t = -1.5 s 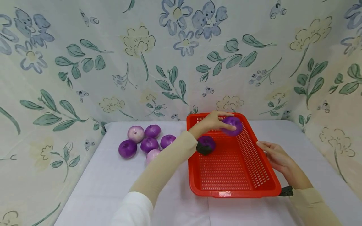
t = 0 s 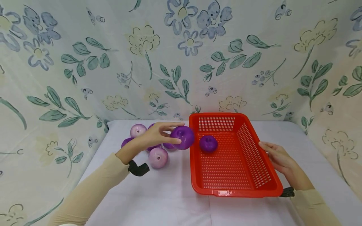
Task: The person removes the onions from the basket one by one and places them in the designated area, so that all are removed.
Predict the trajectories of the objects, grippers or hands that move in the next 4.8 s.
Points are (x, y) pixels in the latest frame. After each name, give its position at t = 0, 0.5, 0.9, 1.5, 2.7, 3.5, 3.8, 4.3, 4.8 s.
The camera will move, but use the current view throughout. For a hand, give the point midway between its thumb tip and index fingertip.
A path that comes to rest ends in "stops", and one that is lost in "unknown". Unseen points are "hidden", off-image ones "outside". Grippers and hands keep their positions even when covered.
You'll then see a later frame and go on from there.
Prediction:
purple onion: (182, 137) (159, 144) (144, 153) (137, 161) stops
left hand: (185, 133) (161, 141) (146, 149) (138, 157) (134, 158) (154, 139) (172, 130) (203, 121) (219, 121)

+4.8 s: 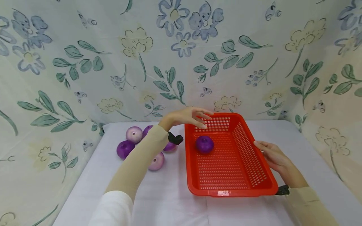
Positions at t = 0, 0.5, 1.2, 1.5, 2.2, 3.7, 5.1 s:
purple onion: (205, 144) (205, 144) (205, 144) (205, 144) (206, 145) (216, 139) (199, 136)
left hand: (213, 122) (217, 132) (215, 142) (214, 144) (214, 146) (224, 137) (206, 132)

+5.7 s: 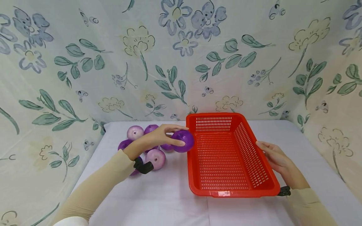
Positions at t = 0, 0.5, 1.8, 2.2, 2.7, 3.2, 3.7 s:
purple onion: (182, 141) (170, 151) (149, 175) (148, 179) (149, 182) stops
left hand: (189, 136) (175, 147) (155, 171) (155, 176) (156, 180) (156, 179) (154, 176)

